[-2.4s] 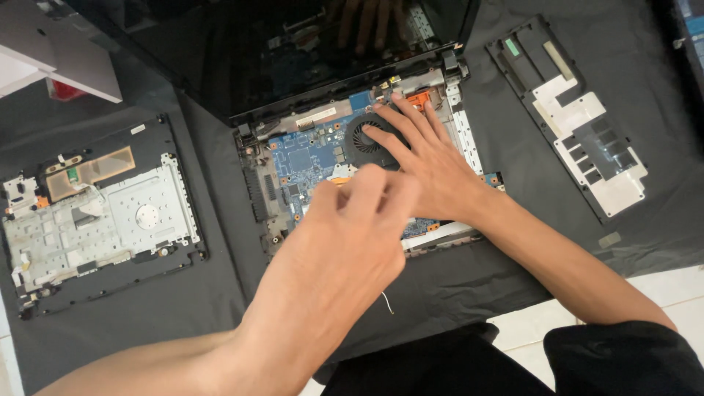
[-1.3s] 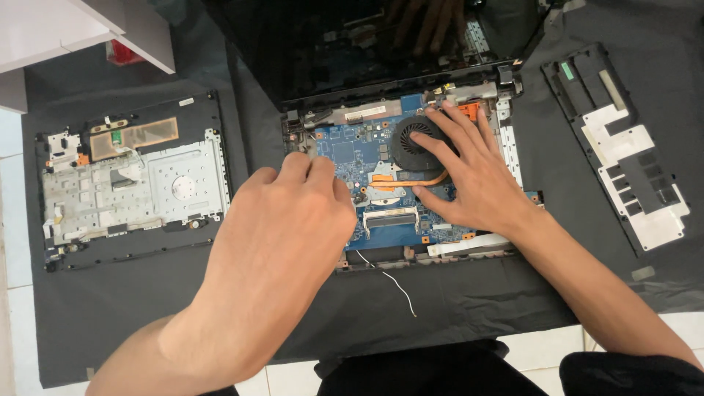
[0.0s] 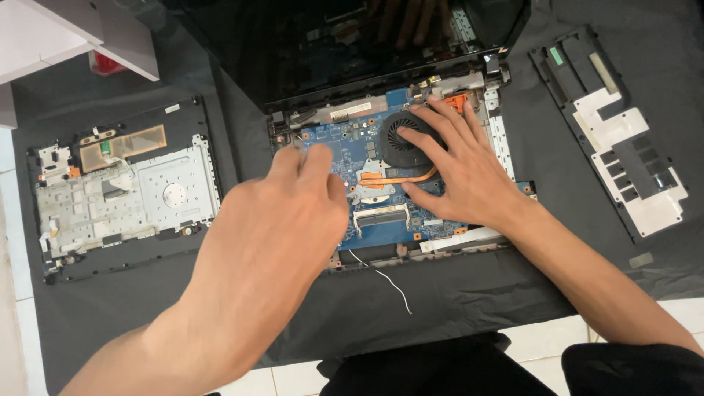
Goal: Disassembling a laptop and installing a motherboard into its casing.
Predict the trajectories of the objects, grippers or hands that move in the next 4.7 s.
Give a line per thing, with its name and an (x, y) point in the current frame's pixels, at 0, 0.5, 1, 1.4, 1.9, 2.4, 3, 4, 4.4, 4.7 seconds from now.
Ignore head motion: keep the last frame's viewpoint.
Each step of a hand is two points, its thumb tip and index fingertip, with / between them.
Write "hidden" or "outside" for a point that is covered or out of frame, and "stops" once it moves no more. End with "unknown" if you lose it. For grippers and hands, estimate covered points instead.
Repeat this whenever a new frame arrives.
small screwdriver: hidden hidden hidden hidden hidden hidden (355, 218) (347, 216) (351, 203) hidden
left hand: (304, 216)/(307, 193) (305, 234)/(313, 214) (294, 226)/(304, 198) (311, 231)/(323, 205) (311, 242)/(318, 215) (341, 247)/(338, 235) (348, 275)/(339, 262) (327, 261)/(316, 242) (307, 246)/(310, 227) (337, 236)/(296, 213)

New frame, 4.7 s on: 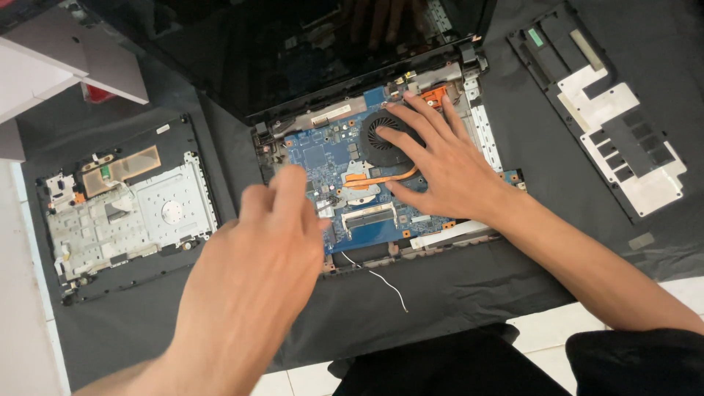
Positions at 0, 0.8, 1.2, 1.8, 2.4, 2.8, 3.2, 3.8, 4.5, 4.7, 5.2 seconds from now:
small screwdriver: hidden hidden hidden (279, 189) (324, 184) (316, 178) (309, 173) (293, 177) (275, 181) (317, 185) hidden
left hand: (316, 234)/(274, 216) (295, 238)/(289, 226) (302, 223)/(298, 206) (272, 227)/(268, 217) (328, 228)/(324, 216) (294, 229)/(292, 210) (304, 219)/(300, 208) (281, 233)/(281, 217) (282, 225)/(270, 229) (289, 230)/(293, 222) (284, 234)/(279, 216)

